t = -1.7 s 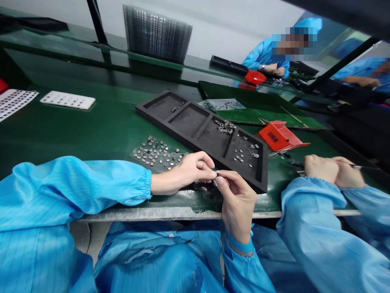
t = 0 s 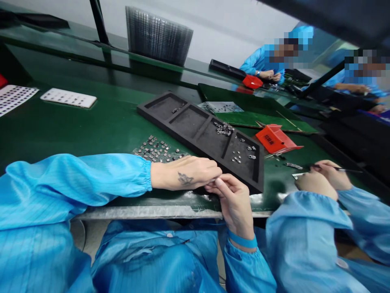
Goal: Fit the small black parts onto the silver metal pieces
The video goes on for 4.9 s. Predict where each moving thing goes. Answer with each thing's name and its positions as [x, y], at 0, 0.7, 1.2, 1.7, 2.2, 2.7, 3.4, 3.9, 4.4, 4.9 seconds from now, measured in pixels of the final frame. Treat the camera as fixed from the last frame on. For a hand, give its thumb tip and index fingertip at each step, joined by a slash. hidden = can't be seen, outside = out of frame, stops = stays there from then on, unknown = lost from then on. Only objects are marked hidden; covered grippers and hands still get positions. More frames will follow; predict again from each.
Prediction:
left hand: [213, 180]/[208, 179] [212, 177]/[209, 179] [215, 182]/[209, 181] [212, 173]/[208, 172] [215, 180]/[211, 179] [212, 168]/[208, 169] [202, 180]/[199, 179] [214, 179]/[213, 179] [224, 185]/[221, 185] [249, 161]/[250, 163]
right hand: [215, 179]/[212, 178] [214, 179]/[213, 177] [212, 181]/[210, 179] [213, 180]/[211, 178] [213, 180]/[211, 178] [211, 180]/[209, 180] [219, 179]/[217, 179] [218, 179]/[215, 180] [223, 181]/[215, 181] [217, 183]/[209, 185]

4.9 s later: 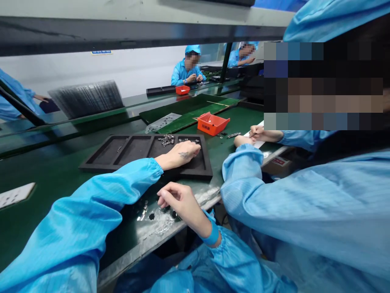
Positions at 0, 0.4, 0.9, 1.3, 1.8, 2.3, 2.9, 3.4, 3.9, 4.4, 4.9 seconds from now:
small silver metal piece: hidden hidden hidden hidden hidden hidden [151, 165] [153, 172] [156, 173] stops
left hand: [191, 154]/[193, 155] [192, 153]/[190, 153] [143, 174]/[141, 176] [141, 184]/[145, 185] [150, 181]/[152, 181] [150, 180]/[152, 180] [150, 166]/[148, 164] [153, 169]/[150, 168] [152, 172]/[153, 171] [151, 176]/[152, 177] [153, 177]/[151, 179]
right hand: [161, 191]/[159, 197] [160, 192]/[159, 198] [158, 198]/[155, 196] [151, 201]/[150, 196] [151, 199]/[149, 196] [151, 199]/[149, 196] [154, 172]/[153, 164] [154, 176]/[156, 170] [157, 171]/[158, 170] [154, 176]/[158, 176] [153, 177]/[159, 177]

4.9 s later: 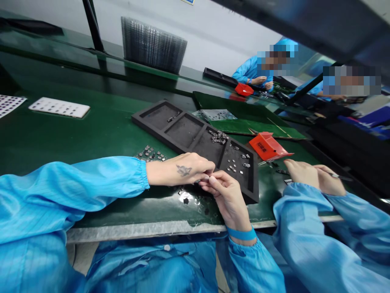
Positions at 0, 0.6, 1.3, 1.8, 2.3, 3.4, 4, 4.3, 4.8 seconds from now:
left hand: [211, 177]/[204, 177] [206, 181]/[202, 180] [207, 180]/[200, 179] [207, 181]/[202, 179] [211, 179]/[210, 174] [208, 182]/[202, 181] [209, 181]/[202, 180] [205, 165]/[203, 165] [203, 181]/[198, 181]
right hand: [209, 177]/[208, 178] [207, 178]/[206, 178] [209, 178]/[209, 178] [208, 181]/[207, 179] [211, 177]/[209, 176] [209, 181]/[204, 180] [210, 179]/[204, 180] [212, 177]/[207, 178] [224, 172]/[220, 171]

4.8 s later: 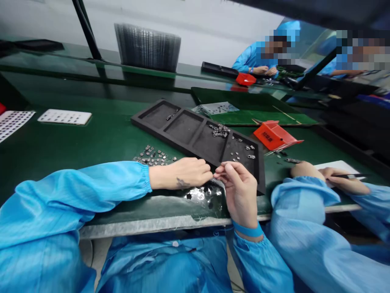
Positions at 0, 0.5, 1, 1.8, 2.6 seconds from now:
left hand: [205, 176]/[201, 176] [207, 178]/[202, 176] [208, 171]/[211, 172] [249, 169]/[246, 168] [186, 173]/[189, 174]
right hand: [225, 164]/[221, 164] [218, 166]/[216, 167] [216, 169]/[211, 173] [199, 190]/[196, 197] [201, 174]/[195, 182]

